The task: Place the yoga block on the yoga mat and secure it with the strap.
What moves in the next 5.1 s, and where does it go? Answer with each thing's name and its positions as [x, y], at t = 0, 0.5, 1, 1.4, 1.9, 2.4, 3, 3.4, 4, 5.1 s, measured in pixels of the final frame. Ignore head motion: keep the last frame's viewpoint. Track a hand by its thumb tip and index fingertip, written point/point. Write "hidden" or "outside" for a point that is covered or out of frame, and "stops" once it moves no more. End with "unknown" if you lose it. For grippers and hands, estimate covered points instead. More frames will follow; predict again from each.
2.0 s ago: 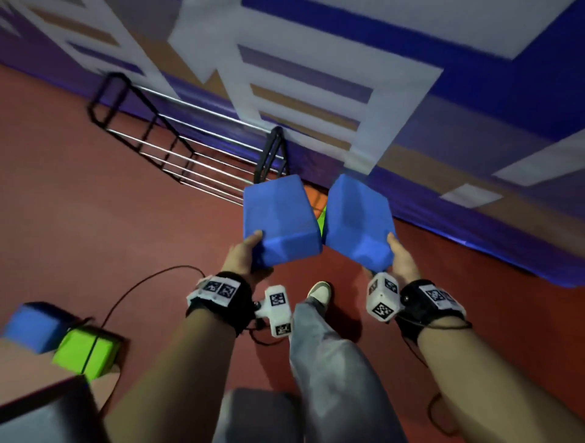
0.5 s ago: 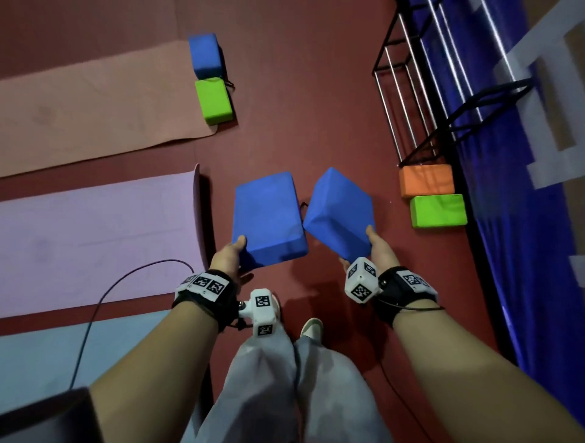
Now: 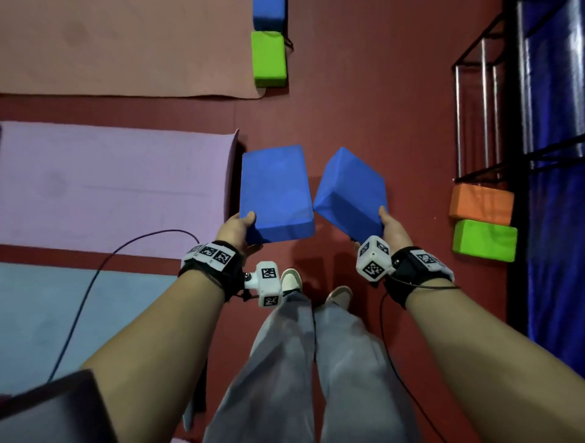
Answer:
blue yoga block: [276, 194] [218, 206] [233, 228] [248, 230] [254, 230] [258, 231] stops
blue yoga block: [351, 195] [270, 192] [246, 194] [264, 190] [257, 166] [247, 166] stops
black loop strap: hidden [346, 208] [346, 208] [346, 208] [346, 208] [346, 208] [346, 208] [346, 213] [270, 197] [246, 199]
left hand: [254, 215]/[252, 216] [198, 227]/[199, 224] [214, 245]/[212, 237] [233, 245]/[231, 235] [241, 216]/[228, 201] [243, 218]/[237, 201] [248, 207]/[242, 192] [265, 206]/[264, 191] [249, 213]/[249, 204] [243, 222]/[247, 212]
right hand: [377, 206]/[360, 218] [286, 198]/[282, 209] [259, 205]/[255, 212] [271, 203]/[273, 205] [264, 184]/[267, 181] [249, 181]/[263, 182] [304, 205]/[307, 203] [323, 223]/[333, 220] [274, 204]/[271, 206] [258, 205]/[256, 190]

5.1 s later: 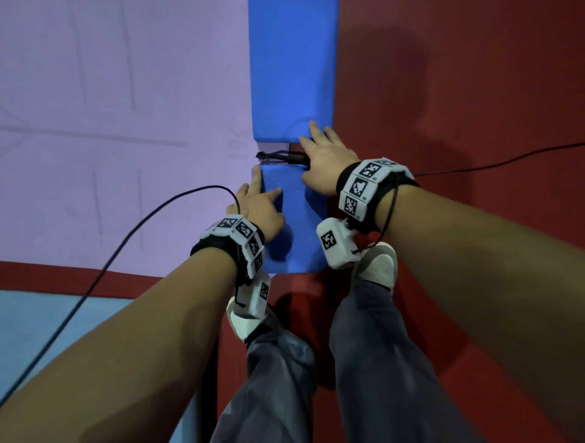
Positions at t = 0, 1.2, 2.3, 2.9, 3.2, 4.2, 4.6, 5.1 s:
right hand: [310, 175]/[303, 135] outside outside outside outside outside outside outside

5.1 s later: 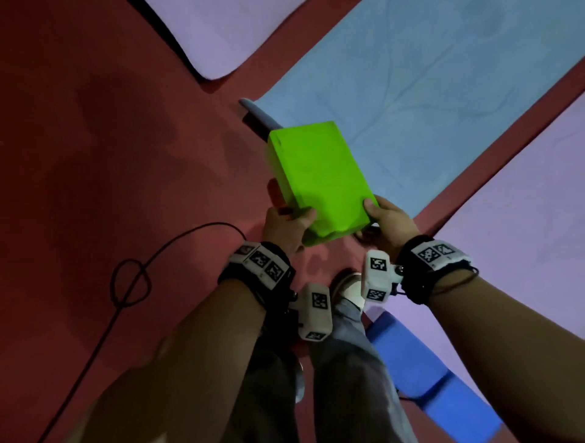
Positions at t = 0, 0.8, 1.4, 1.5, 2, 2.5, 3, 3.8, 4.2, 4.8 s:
green yoga block: [321, 181] [308, 188] [282, 209] [281, 209] [284, 210] stops
black loop strap: [130, 283] [130, 283] [130, 283] [130, 283] [130, 283] [130, 283] [148, 284] [240, 244] [190, 268] hidden
left hand: [316, 210]/[296, 210] [326, 217]/[309, 209] [293, 237]/[285, 240] [292, 238]/[284, 238] [235, 259]/[230, 258] [170, 293]/[165, 289] [181, 287]/[178, 281] [270, 267]/[268, 255] [181, 306]/[186, 299] outside
right hand: [365, 202]/[359, 197] [337, 215]/[335, 191] [310, 234]/[295, 215] [306, 234]/[293, 217] [285, 242]/[280, 224] [200, 281]/[192, 267] [194, 282]/[190, 269] [269, 245]/[269, 237] [187, 297]/[184, 288] outside

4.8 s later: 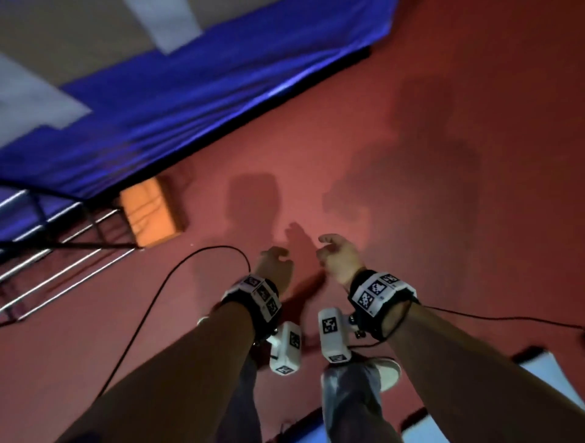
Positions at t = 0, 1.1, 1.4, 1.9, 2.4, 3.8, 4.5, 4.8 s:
orange yoga block: [151, 212] [151, 212] [151, 212] [158, 210] outside outside outside outside
left hand: [287, 262]/[288, 255] [146, 252]/[132, 249] [145, 249]/[138, 244] [112, 211]/[118, 228] outside unknown
right hand: [318, 254]/[315, 244] [170, 234]/[181, 221] [165, 235]/[168, 229] [153, 206]/[169, 210] outside unknown

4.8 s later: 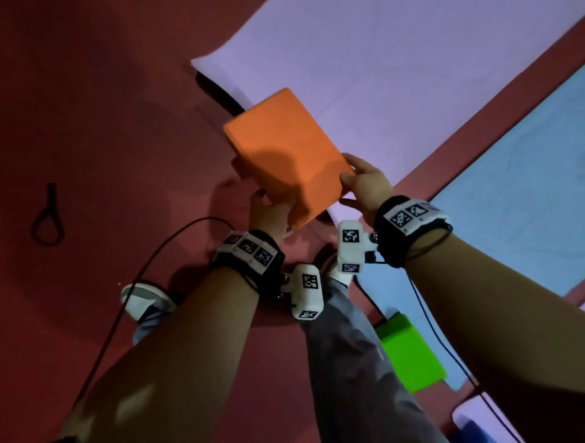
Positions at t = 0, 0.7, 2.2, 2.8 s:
orange yoga block: [289, 157] [260, 159] [261, 171] [261, 171]
black loop strap: [48, 219] [48, 219] [45, 218] [199, 192]
left hand: [295, 194]/[274, 191] [271, 195]/[260, 187] [75, 231]/[66, 221] [209, 225]/[216, 223]
right hand: [345, 178]/[340, 157] [287, 191]/[283, 164] [111, 224]/[110, 210] [220, 218]/[215, 200]

